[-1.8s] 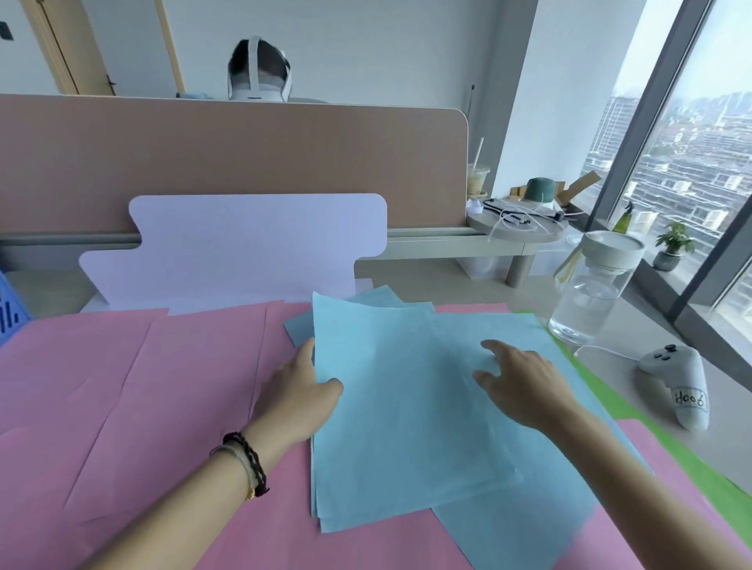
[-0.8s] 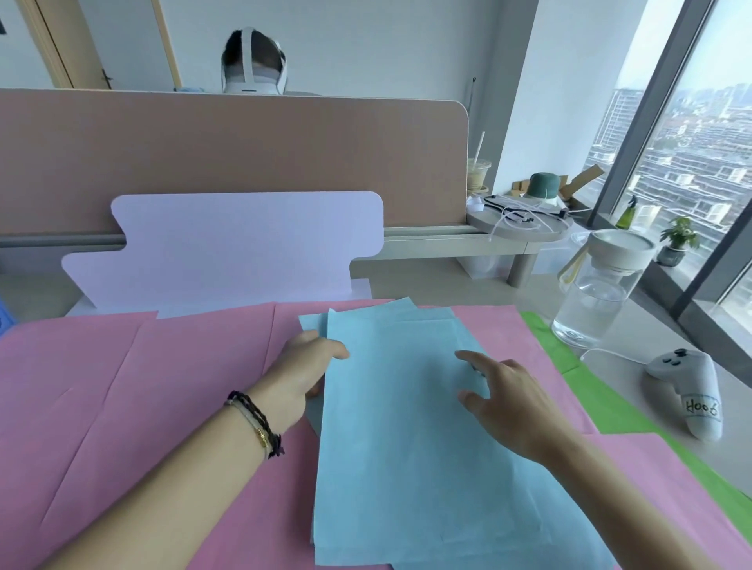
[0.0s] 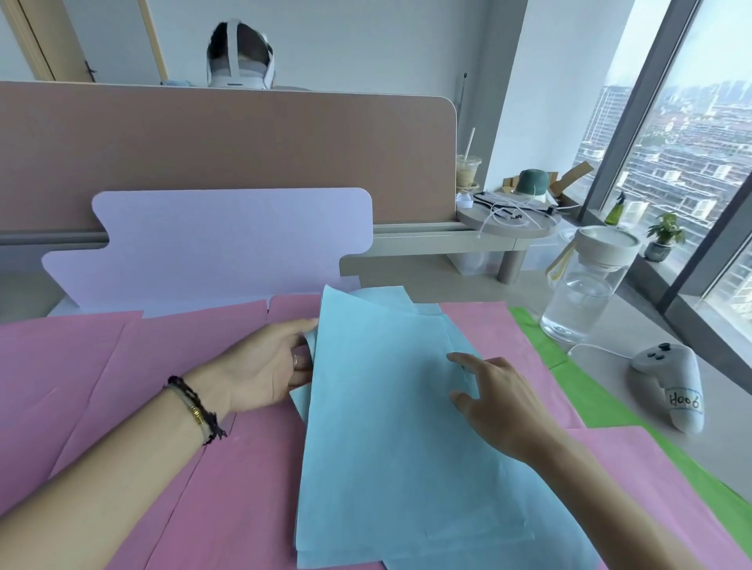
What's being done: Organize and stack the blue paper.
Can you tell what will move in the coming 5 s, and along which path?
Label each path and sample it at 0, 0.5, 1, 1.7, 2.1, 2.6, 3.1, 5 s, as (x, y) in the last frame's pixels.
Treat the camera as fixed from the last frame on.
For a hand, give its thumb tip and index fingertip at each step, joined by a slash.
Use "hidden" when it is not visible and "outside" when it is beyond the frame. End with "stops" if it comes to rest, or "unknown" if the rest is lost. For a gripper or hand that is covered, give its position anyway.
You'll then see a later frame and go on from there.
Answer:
blue paper stack: (402, 425) (393, 423) (378, 368) (288, 158) (273, 296) (294, 263) (272, 275) outside
left hand: (326, 323)/(340, 335) (347, 383)/(354, 373) (320, 334)/(328, 301) (199, 249)/(204, 212) (212, 302)/(218, 268) (199, 334)/(214, 310) (200, 298)/(214, 257) outside
right hand: (451, 383)/(449, 340) (453, 377)/(444, 340) (425, 349)/(411, 318) (339, 214)/(341, 169) (328, 299)/(323, 252) (347, 296)/(334, 275) (329, 318)/(319, 283) (39, 355)/(80, 392)

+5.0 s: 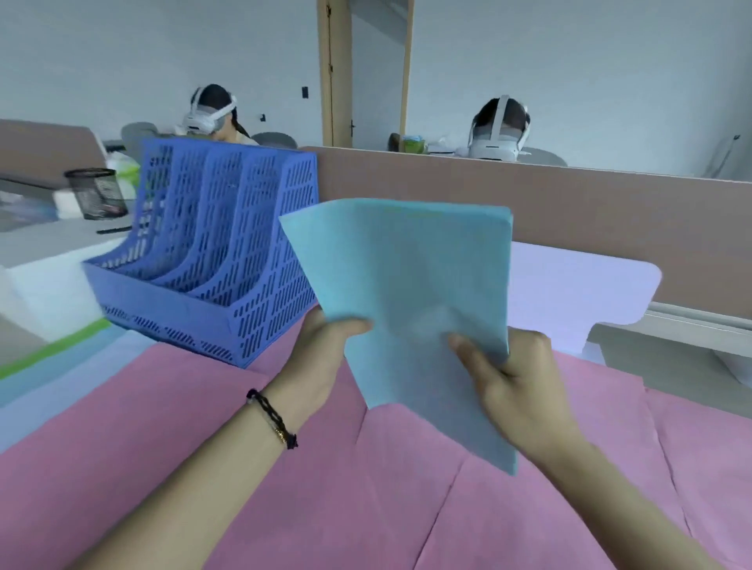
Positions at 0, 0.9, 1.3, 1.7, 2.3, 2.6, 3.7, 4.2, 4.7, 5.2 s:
blue paper stack: (417, 311) (183, 270) outside outside outside outside (118, 406) (29, 458) (90, 353) (90, 353)
pale lavender paper stack: (65, 388) (65, 388) (65, 388) (65, 388) outside outside (131, 376) (32, 431) (72, 442) (115, 364)
pink paper pile: (117, 447) (117, 447) (117, 447) (117, 447) (117, 447) (118, 424) (192, 420) (148, 456) stops
left hand: (376, 323)/(378, 302) outside outside outside outside outside outside outside outside outside
right hand: (463, 340)/(479, 372) (122, 280)/(126, 257) (20, 321)/(21, 290) outside outside outside outside/(44, 297) outside outside outside

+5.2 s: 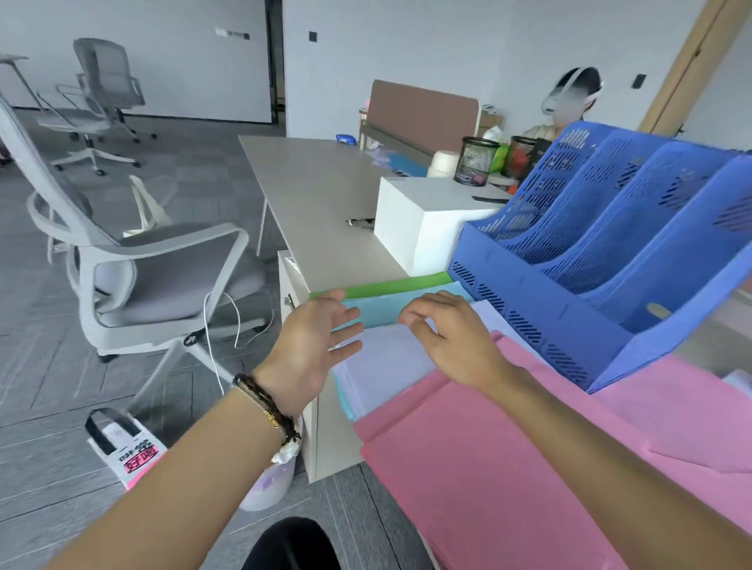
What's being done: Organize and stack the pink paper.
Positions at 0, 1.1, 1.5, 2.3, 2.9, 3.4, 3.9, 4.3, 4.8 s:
pink paper sheets: (681, 417) outside outside outside outside outside outside outside outside
left hand: (338, 311)/(347, 297) outside outside outside outside/(722, 391) outside outside outside outside
right hand: (413, 318)/(406, 329) outside outside outside outside outside outside outside outside

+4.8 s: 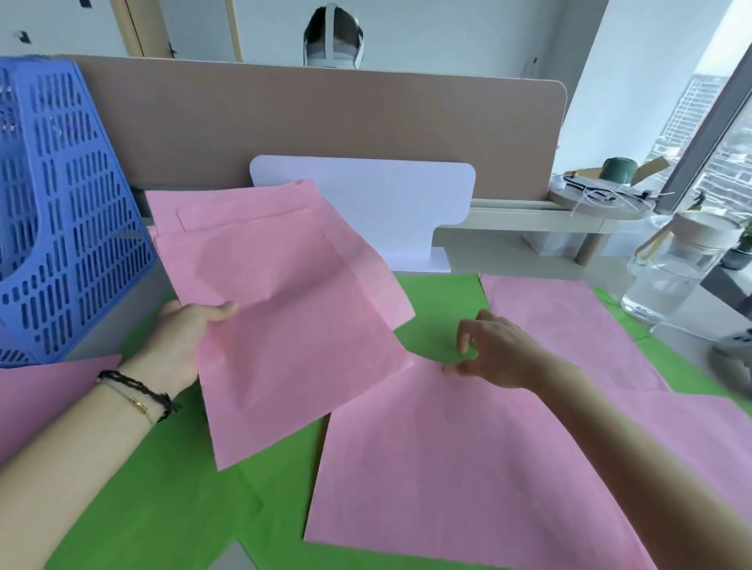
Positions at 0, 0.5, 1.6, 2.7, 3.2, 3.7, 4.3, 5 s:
pink paper sheets: (288, 317) (302, 325) (443, 399) (395, 387) (395, 384) (395, 382) (403, 386) (415, 387)
pink paper sheet: (452, 464) (471, 427) hidden hidden hidden hidden hidden hidden
pink paper sheet: (693, 452) (693, 452) (693, 452) (631, 456) (630, 403) (630, 356) (588, 321) (426, 376)
pink paper sheet: (564, 329) (564, 329) (564, 329) (564, 329) (546, 349) (528, 369) (558, 306) hidden
left hand: (240, 304)/(227, 300) (252, 310)/(264, 303) (404, 325)/(396, 319) (355, 319)/(352, 330) unknown
right hand: (442, 374)/(457, 352) (436, 368)/(448, 328) (469, 331)/(465, 306) (573, 411)/(593, 372) unknown

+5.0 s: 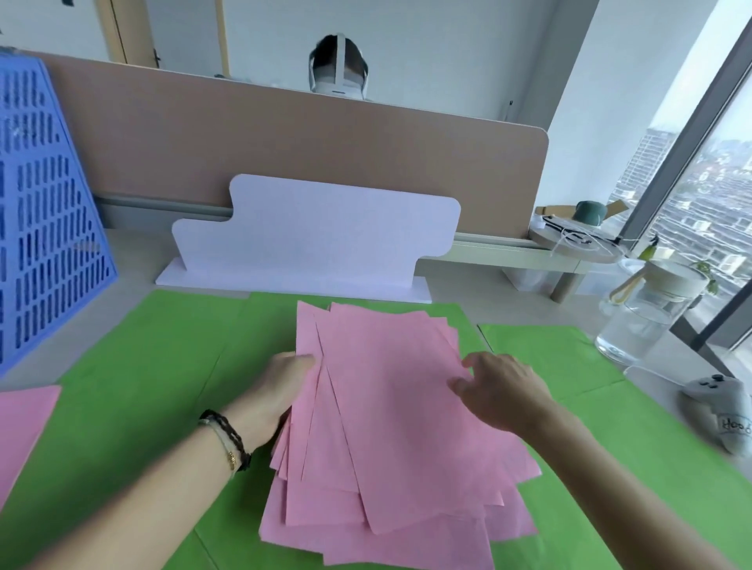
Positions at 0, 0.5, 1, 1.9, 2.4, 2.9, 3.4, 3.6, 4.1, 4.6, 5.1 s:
pink paper sheets: (394, 429) (392, 424) (420, 217) (407, 241) (391, 243) (391, 251) (418, 217) (425, 199) (420, 244) (411, 260) (264, 210)
left hand: (315, 356)/(313, 354) (335, 381)/(334, 373) (345, 261)/(348, 218) (342, 222)/(344, 181) (339, 242)/(339, 210) (344, 243)/(343, 223) (352, 224)/(359, 231) (360, 216)/(369, 202) (363, 275)/(376, 248) (356, 330)/(367, 321) (186, 341)/(195, 316)
right hand: (450, 376)/(465, 369) (457, 380)/(441, 361) (448, 272)/(436, 248) (439, 243)/(430, 209) (422, 251)/(420, 222) (421, 302)/(419, 287) (440, 269)/(436, 273) (431, 269)/(430, 261) (447, 292)/(438, 278) (436, 306)/(432, 304) (323, 274)/(317, 248)

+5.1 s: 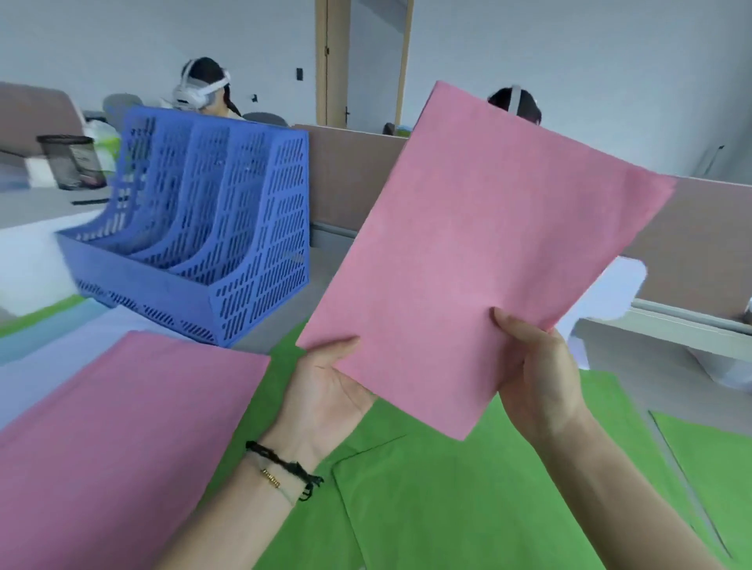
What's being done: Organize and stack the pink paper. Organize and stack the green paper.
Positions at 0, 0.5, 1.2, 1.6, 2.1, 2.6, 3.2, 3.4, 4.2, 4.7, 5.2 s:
pink paper sheets: (470, 259) (211, 341) (83, 484) (91, 483) (83, 467) (90, 455) (188, 392) stops
pink paper pile: (117, 447) (117, 447) (117, 447) (117, 447) (126, 524) (138, 486) hidden hidden hidden hidden hidden
green paper sheets: (435, 482) (435, 482) (435, 482) (435, 482) (435, 482) (435, 482) (424, 426) (441, 426) (446, 435) (447, 432) (437, 438)
left hand: (367, 348)/(379, 329) (72, 373)/(104, 336) (6, 431)/(15, 408) (43, 402)/(16, 420) (59, 382)/(76, 367) (34, 390)/(64, 353) (320, 406)/(319, 381) (363, 392)/(353, 366) (392, 388)/(357, 350) (415, 401)/(373, 357) (403, 403)/(358, 356)
right hand: (489, 317)/(486, 291) (285, 345)/(273, 331) (225, 428)/(233, 358) (193, 441)/(202, 387) (176, 443)/(185, 389) (220, 461)/(229, 411) (402, 457)/(405, 384) (486, 527)/(475, 408) (483, 402)/(504, 365) (496, 410)/(527, 380) (528, 432)/(546, 392)

